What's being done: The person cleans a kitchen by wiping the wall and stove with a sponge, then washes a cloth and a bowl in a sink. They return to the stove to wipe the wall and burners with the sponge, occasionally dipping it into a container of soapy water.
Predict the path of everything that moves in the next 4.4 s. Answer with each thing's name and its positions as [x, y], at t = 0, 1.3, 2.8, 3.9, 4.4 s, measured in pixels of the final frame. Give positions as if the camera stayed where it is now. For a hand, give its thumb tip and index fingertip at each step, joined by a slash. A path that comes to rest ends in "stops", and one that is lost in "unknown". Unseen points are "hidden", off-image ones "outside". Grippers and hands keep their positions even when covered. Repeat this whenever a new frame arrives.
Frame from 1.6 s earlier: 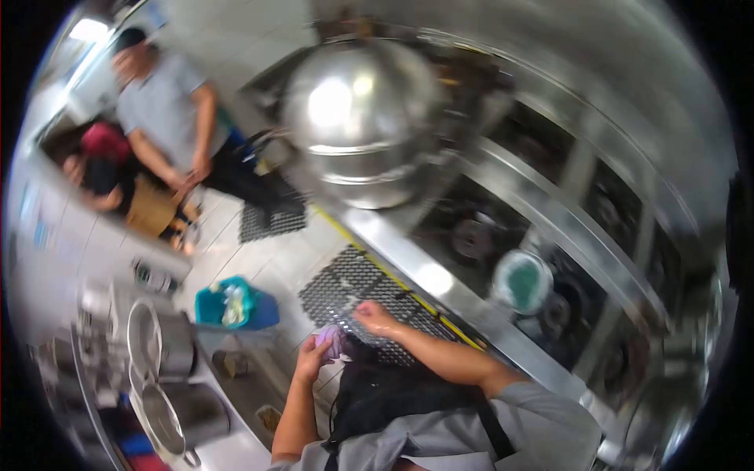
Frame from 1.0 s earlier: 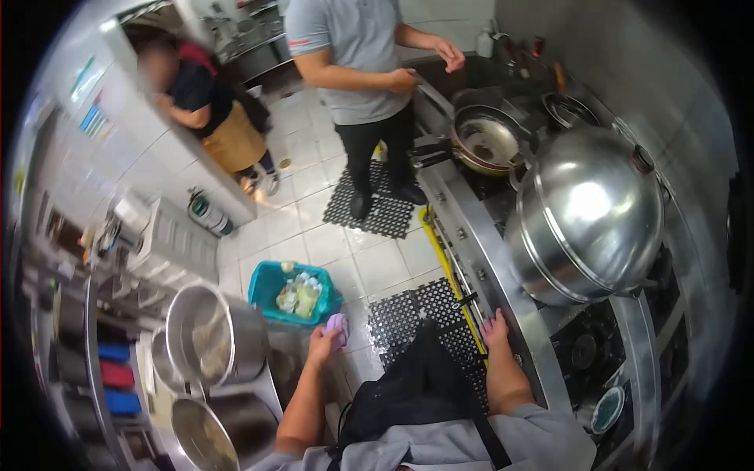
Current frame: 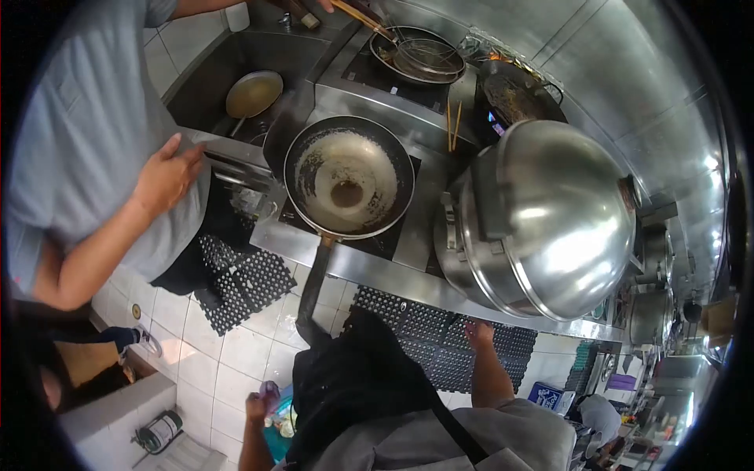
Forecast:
purple cloth: [270, 394] [263, 397] [471, 396] [580, 386] [596, 370]
left hand: [265, 396]/[263, 398] [265, 394]/[258, 398] [477, 388]/[468, 382] [585, 376]/[578, 371] [595, 365]/[586, 368]
right hand: [467, 324]/[469, 316] [432, 373]/[425, 361] [487, 399]/[484, 396] [586, 382]/[585, 384] [604, 363]/[602, 366]

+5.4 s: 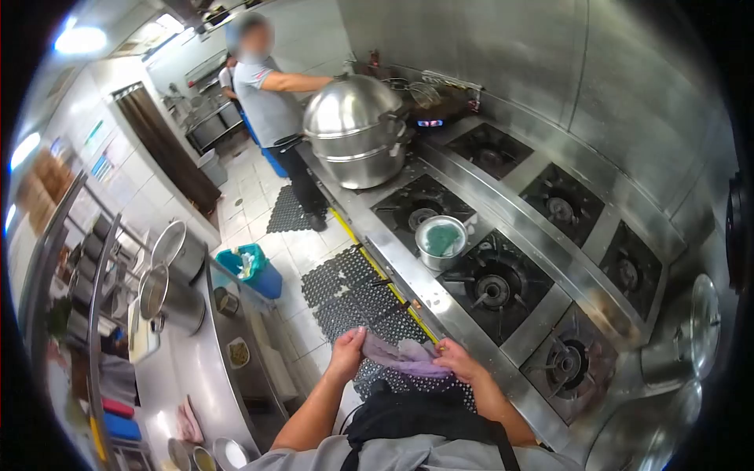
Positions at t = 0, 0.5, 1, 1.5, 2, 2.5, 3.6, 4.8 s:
purple cloth: [403, 356] [345, 369] [340, 376] [332, 369] [367, 377] [379, 380] [364, 366] [412, 385]
left hand: [361, 328]/[370, 336] [368, 375]/[372, 377] [314, 349]/[319, 352] [265, 329]/[273, 334] [327, 365]/[334, 359] [339, 376]/[339, 373] [319, 370]/[325, 375] [386, 381]/[392, 382]
right hand: [433, 360]/[432, 352] [365, 394]/[360, 368] [372, 400]/[373, 391] [396, 375]/[392, 368] [405, 362]/[400, 361] [426, 357]/[427, 349] [420, 348]/[426, 352] [425, 383]/[426, 377]

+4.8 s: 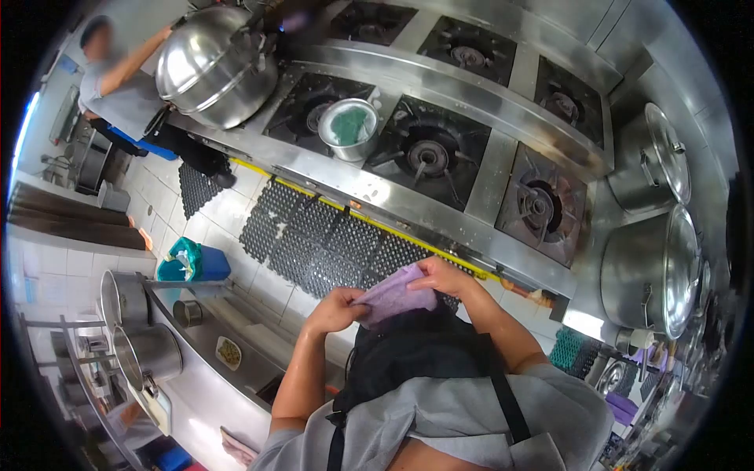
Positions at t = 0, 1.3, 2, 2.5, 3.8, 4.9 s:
purple cloth: [396, 296] [361, 274] [337, 305] [305, 301] [326, 286] [345, 200]
left hand: [367, 307]/[374, 304] [342, 293]/[350, 277] [304, 328]/[308, 307] [287, 319]/[295, 304] [327, 296]/[331, 290] [339, 191]/[343, 204]
right hand: [409, 287]/[405, 279] [393, 265]/[378, 258] [351, 267]/[343, 263] [309, 275]/[300, 279] [330, 280]/[321, 269] [357, 182]/[360, 181]

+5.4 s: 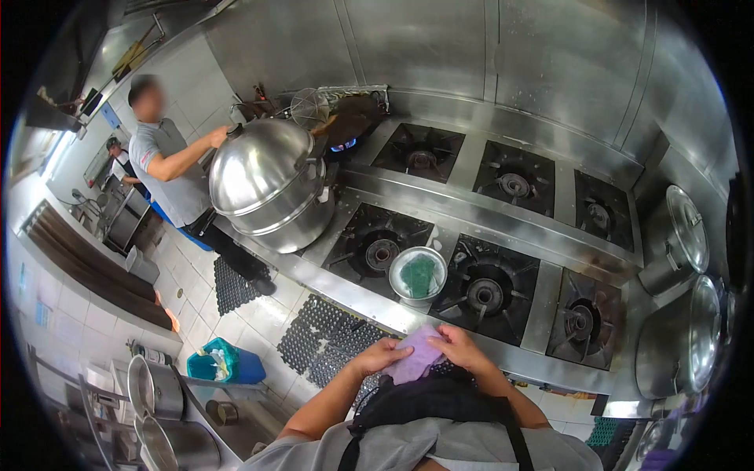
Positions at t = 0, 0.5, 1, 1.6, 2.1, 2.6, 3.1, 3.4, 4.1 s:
purple cloth: [416, 354] [410, 368] [358, 410] [338, 455] outside [299, 448] [279, 418] [284, 433] [346, 459]
left hand: [413, 349]/[415, 357] [407, 366]/[408, 375] [354, 420]/[346, 400] [334, 456]/[336, 451] outside [296, 452]/[293, 448] [277, 421]/[272, 415] [283, 435]/[279, 429] [353, 467]/[333, 448]
right hand: [429, 340]/[430, 340] [419, 347]/[417, 350] [367, 401]/[355, 403] [341, 455]/[342, 455] [326, 465]/[316, 459] [295, 441]/[295, 435] [280, 420]/[280, 419] [286, 434]/[288, 433] [349, 465]/[351, 453]

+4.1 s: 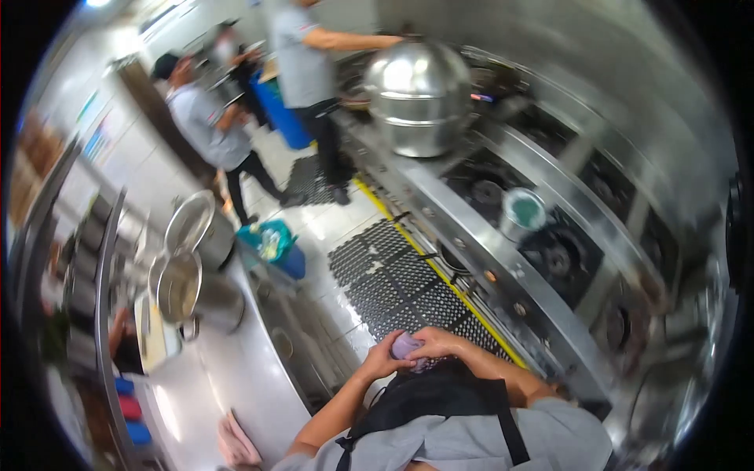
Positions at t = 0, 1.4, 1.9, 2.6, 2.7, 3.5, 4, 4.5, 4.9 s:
purple cloth: [409, 349] [524, 349] [516, 350] hidden hidden [482, 406] [475, 394] [467, 382] hidden
left hand: [412, 359]/[401, 332] [395, 431]/[397, 439] [410, 379]/[406, 385] [385, 317]/[382, 328] [387, 315]/[384, 325] [410, 189]/[406, 182] [410, 187]/[406, 182] [410, 198]/[401, 188] [431, 279]/[424, 278]
right hand: [410, 355]/[414, 345] [528, 343]/[521, 340] [520, 341]/[512, 340] [520, 338]/[519, 340] [521, 336]/[520, 337] [477, 402]/[477, 404] [457, 386]/[455, 385] [465, 378]/[463, 377] [501, 345]/[498, 345]

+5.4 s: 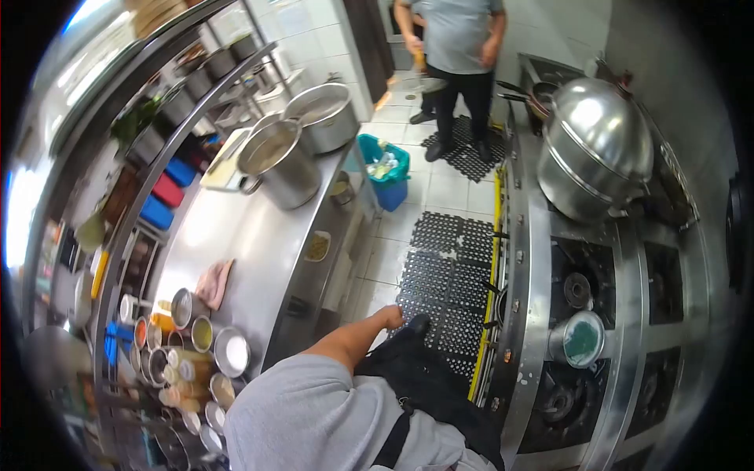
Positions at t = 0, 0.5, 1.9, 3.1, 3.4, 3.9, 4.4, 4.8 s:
purple cloth: hidden hidden [413, 375] [455, 283] [458, 282] [549, 332] [563, 334] [576, 342]
green scouring sponge: [581, 340] [581, 340] [583, 335] [581, 337] [584, 334] [594, 347] [596, 343] [608, 397]
small round metal container: [577, 340] [577, 340] [577, 340] [577, 340] [577, 340] [577, 340] [585, 337] [596, 348]
left hand: [405, 320]/[398, 319] [366, 353]/[360, 359] [422, 373]/[423, 369] [464, 278]/[461, 280] [468, 278]/[467, 280] [557, 328]/[548, 330] [576, 340]/[573, 333] [588, 343]/[587, 337]
right hand: [492, 406]/[490, 405] [459, 416]/[458, 414] [584, 350]/[599, 352] [573, 337]/[591, 323] [580, 337]/[593, 325] [608, 340]/[607, 332] [610, 343]/[615, 339] [620, 415]/[626, 398]

